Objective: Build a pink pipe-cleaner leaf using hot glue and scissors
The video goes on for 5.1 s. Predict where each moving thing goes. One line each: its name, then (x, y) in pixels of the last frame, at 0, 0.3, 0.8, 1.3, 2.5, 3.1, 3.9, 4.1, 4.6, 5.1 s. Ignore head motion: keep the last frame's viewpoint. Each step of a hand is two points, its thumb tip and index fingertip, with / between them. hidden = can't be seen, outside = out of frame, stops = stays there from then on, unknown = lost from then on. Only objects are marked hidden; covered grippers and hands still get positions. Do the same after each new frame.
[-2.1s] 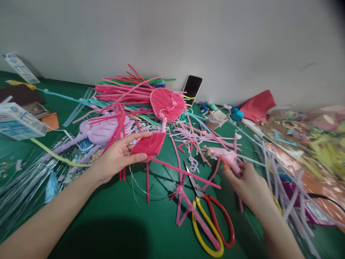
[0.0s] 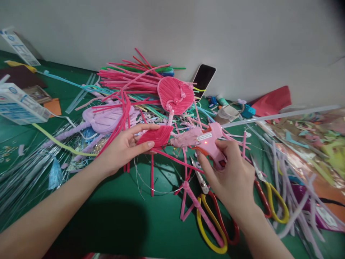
pink hot glue gun: (205, 139) (205, 139) (205, 140) (223, 144) hidden hidden hidden hidden hidden hidden
left hand: (159, 142)/(161, 127) (159, 142)/(160, 127) (159, 141)/(160, 127) (150, 131)/(159, 125) (157, 149)/(157, 126) (160, 145)/(156, 132) (159, 145)/(155, 132) (159, 145)/(155, 133) (158, 146)/(154, 133) (156, 146)/(153, 133)
right hand: (200, 151)/(211, 146) (200, 152)/(212, 147) (200, 155)/(212, 150) (218, 146)/(229, 154) (192, 152)/(178, 149) (186, 150)/(175, 147) (185, 150)/(174, 147) (185, 148)/(174, 146) (184, 148)/(173, 148) (174, 149)/(178, 151)

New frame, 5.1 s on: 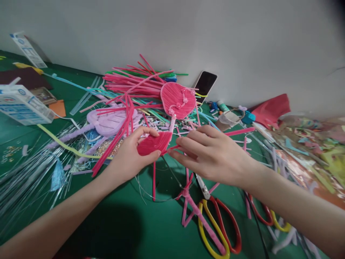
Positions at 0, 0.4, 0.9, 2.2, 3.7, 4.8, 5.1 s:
pink pipe-cleaner leaf on a wire hoop with handle: (156, 144) (156, 144) (156, 143) (157, 145) (152, 147) (149, 152) (149, 151)
left hand: (160, 150)/(157, 137) (160, 150)/(159, 136) (162, 149)/(160, 135) (164, 156)/(158, 138) (167, 155)/(159, 146) (164, 154)/(160, 154) (165, 153)/(159, 153)
right hand: (178, 154)/(182, 155) (178, 150)/(181, 151) (177, 150)/(182, 152) (179, 134)/(180, 137) (173, 147)/(170, 148) (167, 151)/(168, 146) (183, 130)/(172, 131)

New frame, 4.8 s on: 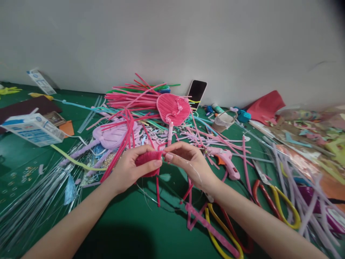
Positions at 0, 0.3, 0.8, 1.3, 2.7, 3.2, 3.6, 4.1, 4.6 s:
pink pipe-cleaner leaf on a wire hoop with handle: (149, 160) (150, 159) (148, 160) (149, 161) (148, 163) (152, 143) (147, 129) (156, 152) (176, 154)
left hand: (163, 161)/(159, 161) (164, 160)/(158, 160) (163, 160)/(161, 159) (163, 161)/(161, 158) (154, 176)/(151, 176) (151, 150)/(150, 141) (130, 126)/(137, 134) (152, 146)/(153, 140) (166, 146)/(171, 151)
right hand: (164, 158)/(165, 153) (176, 138)/(166, 140) (162, 153)/(160, 154) (161, 151)/(160, 155) (160, 154)/(164, 162) (163, 138)/(168, 143) (160, 129)/(164, 133) (162, 151)/(160, 156) (189, 155)/(188, 158)

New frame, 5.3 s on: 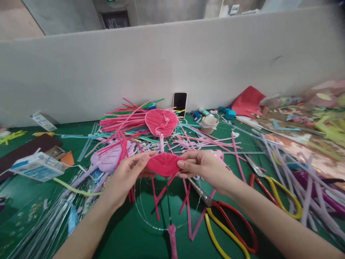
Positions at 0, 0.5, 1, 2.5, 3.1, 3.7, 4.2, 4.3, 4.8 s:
pink pipe-cleaner leaf on a wire hoop with handle: (164, 165) (165, 166) (161, 167) (162, 167) (161, 169) (160, 168) (155, 165) (155, 165) (135, 173)
left hand: (153, 157)/(159, 154) (163, 169)/(162, 156) (155, 158)/(152, 160) (152, 159)/(158, 157) (159, 169)/(155, 169) (165, 177)/(161, 166) (156, 171)/(156, 162) (148, 164)/(155, 161) (138, 164)/(150, 163)
right hand: (175, 165)/(176, 166) (174, 162)/(174, 161) (174, 162)/(175, 166) (167, 170)/(169, 169) (166, 173)/(170, 171) (165, 173)/(169, 170) (181, 155)/(169, 165) (170, 176)/(165, 177) (151, 192)/(147, 188)

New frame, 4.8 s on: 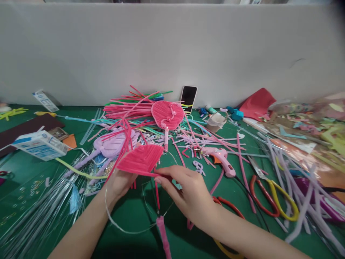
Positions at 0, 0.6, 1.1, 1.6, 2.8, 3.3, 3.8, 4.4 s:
pink pipe-cleaner leaf on a wire hoop with handle: (142, 160) (157, 157) stops
left hand: (148, 151)/(156, 152) (154, 160)/(153, 155) (158, 166)/(157, 153) (159, 165)/(158, 155) (160, 169)/(157, 146) (160, 166)/(157, 146) (163, 167)/(158, 147) (163, 169)/(155, 149)
right hand: (158, 180)/(153, 176) (168, 175)/(163, 175) (172, 170)/(168, 171) (152, 188)/(159, 153) (176, 174)/(170, 170) (175, 174)/(166, 171) (177, 166)/(168, 168) (172, 163)/(174, 160)

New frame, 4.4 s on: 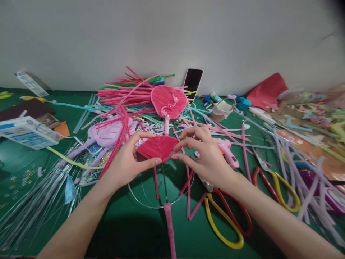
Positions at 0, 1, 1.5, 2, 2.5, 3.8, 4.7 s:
left hand: (163, 160)/(154, 139) (152, 142)/(156, 137) (148, 141)/(153, 134) (150, 142)/(153, 133) (150, 142)/(152, 133) (160, 158)/(157, 134) (161, 158)/(155, 134)
right hand: (173, 154)/(175, 151) (165, 173)/(162, 166) (158, 162)/(159, 163) (160, 163)/(159, 169) (158, 162)/(160, 163) (168, 167)/(172, 156) (169, 164)/(161, 159)

